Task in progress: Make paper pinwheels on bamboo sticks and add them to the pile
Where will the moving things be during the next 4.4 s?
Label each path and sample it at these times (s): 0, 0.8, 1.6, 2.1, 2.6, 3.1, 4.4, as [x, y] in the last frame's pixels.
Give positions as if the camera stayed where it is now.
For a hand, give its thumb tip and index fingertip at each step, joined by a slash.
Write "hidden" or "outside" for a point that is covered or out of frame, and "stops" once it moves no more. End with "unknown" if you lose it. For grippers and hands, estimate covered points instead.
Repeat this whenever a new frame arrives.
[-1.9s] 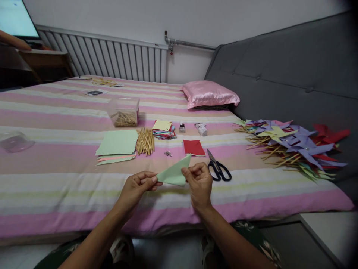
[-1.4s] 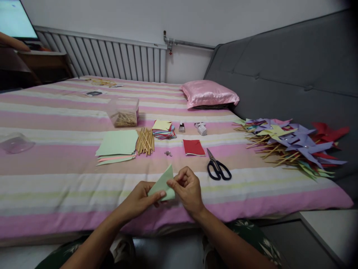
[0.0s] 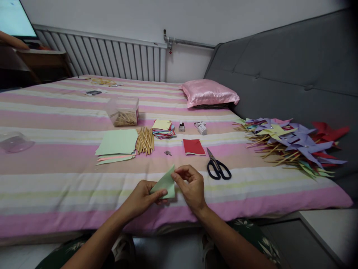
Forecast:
folded light green paper: [166, 184] [167, 185] [159, 174] [158, 174] [157, 170] [158, 169] [165, 187]
left hand: [167, 191]/[165, 202] [167, 194]/[167, 203] [163, 183]/[161, 192] [162, 181]/[163, 192] [163, 175]/[165, 183] [165, 173]/[165, 181] [151, 182]/[161, 174]
right hand: [173, 173]/[176, 173] [174, 173]/[176, 176] [161, 186]/[167, 182] [163, 185]/[168, 181] [162, 183]/[167, 183] [155, 194]/[161, 192] [171, 181]/[166, 176]

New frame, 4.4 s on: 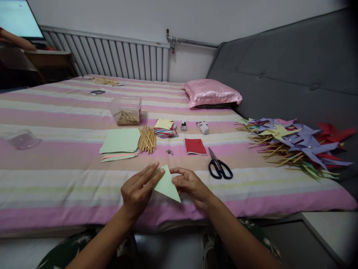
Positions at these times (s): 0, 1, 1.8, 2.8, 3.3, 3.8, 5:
folded light green paper: [167, 185] [159, 168] [139, 162] [134, 162] [136, 164] [142, 178] [141, 172]
dark-handled scissors: [218, 165] [215, 163] hidden [178, 196] [179, 194] [177, 202] [177, 203]
left hand: [153, 180]/[163, 172] [145, 170]/[146, 167] [132, 161]/[132, 159] [125, 159]/[125, 158] [128, 160]/[127, 159] [134, 166]/[136, 165] [131, 165]/[133, 162]
right hand: [173, 179]/[168, 173] [214, 163]/[220, 158] unknown

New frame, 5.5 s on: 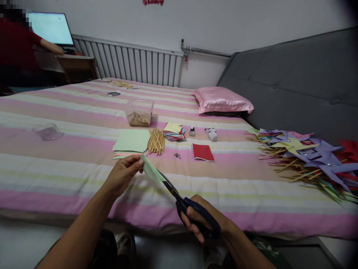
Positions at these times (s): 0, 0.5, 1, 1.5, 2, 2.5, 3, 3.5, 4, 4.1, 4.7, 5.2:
folded light green paper: [151, 170] [152, 169] [155, 173] [155, 173] [155, 173] [157, 174] [157, 175] [153, 170] [146, 161] [147, 162] [148, 163] [150, 164]
left hand: [144, 162]/[146, 161] [144, 162]/[145, 162] [147, 164]/[148, 166] [148, 165]/[148, 166] [148, 165]/[148, 167] [149, 166]/[150, 169] [149, 166]/[150, 168] [145, 162]/[147, 163] [139, 157]/[139, 155] [140, 157]/[140, 156] [140, 158]/[141, 156] [142, 159]/[144, 158]
right hand: [186, 210]/[189, 228] [191, 212]/[189, 226] [189, 211]/[188, 225] [185, 209]/[187, 223] [182, 209]/[188, 223] [186, 210]/[188, 223] [182, 208]/[187, 222] [190, 213]/[189, 222] [199, 212]/[191, 224] stops

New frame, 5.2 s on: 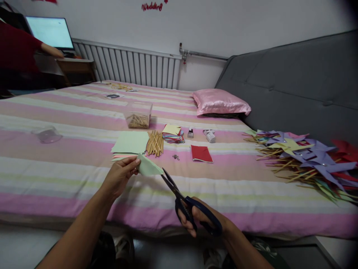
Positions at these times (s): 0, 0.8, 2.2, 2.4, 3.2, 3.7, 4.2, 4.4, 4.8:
folded light green paper: [149, 166] [152, 171] [152, 172] [152, 172] [156, 176] stops
left hand: [141, 161]/[142, 160] [145, 165]/[146, 167] [145, 165]/[146, 167] [145, 165]/[147, 166] [148, 169]/[149, 173] stops
right hand: [196, 211]/[187, 224] [193, 210]/[184, 225] [187, 212]/[188, 224] [186, 212]/[187, 224] [184, 210]/[186, 223] [179, 210]/[188, 225] [184, 209]/[187, 223] [184, 209]/[187, 223] [180, 210]/[187, 225]

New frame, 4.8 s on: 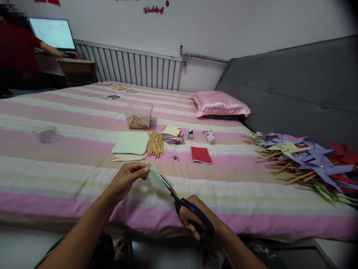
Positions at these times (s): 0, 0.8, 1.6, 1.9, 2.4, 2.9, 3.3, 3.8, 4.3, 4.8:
folded light green paper: [157, 178] [169, 175] [180, 200] [173, 171] [154, 157] [153, 160] [154, 160] [153, 160] [155, 164] [152, 172]
dark-handled scissors: [181, 203] [203, 174] [189, 183] [189, 184] [193, 186] [193, 188] [194, 189] [195, 189] [192, 193] [186, 201]
left hand: [150, 170]/[150, 173] [162, 171]/[163, 170] [178, 187]/[182, 178] [167, 174]/[169, 175] [153, 163]/[151, 166] [149, 163]/[143, 166] [150, 164]/[142, 171] [148, 164]/[144, 171] [148, 167]/[146, 169] [145, 171]/[145, 174]
right hand: [180, 210]/[187, 226] [188, 183]/[195, 184] [179, 187]/[181, 186] [181, 182]/[180, 187] [201, 195]/[187, 203] [209, 191]/[187, 211] [209, 190]/[188, 211] [212, 193]/[192, 214] [209, 198]/[188, 219] [201, 210]/[180, 224]

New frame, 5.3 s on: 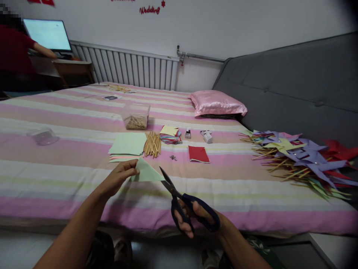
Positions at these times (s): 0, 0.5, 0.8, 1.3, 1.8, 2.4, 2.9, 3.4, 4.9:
folded light green paper: [147, 172] [146, 173] [146, 173] [146, 174] [145, 174] [149, 178] [150, 181] [151, 178] [151, 184]
left hand: [140, 172]/[144, 172] [139, 172]/[142, 173] [139, 172]/[141, 174] [138, 172]/[140, 173] [138, 172]/[141, 174] [142, 177]/[145, 178] [143, 179]/[147, 181] [144, 178]/[146, 180] [143, 183]/[147, 186]
right hand: [196, 205]/[182, 221] [195, 208]/[185, 225] [193, 209]/[187, 226] [185, 208]/[187, 224] [188, 209]/[188, 222] [190, 208]/[185, 223] [191, 203]/[184, 223] [193, 198]/[184, 221] [191, 202]/[184, 223]

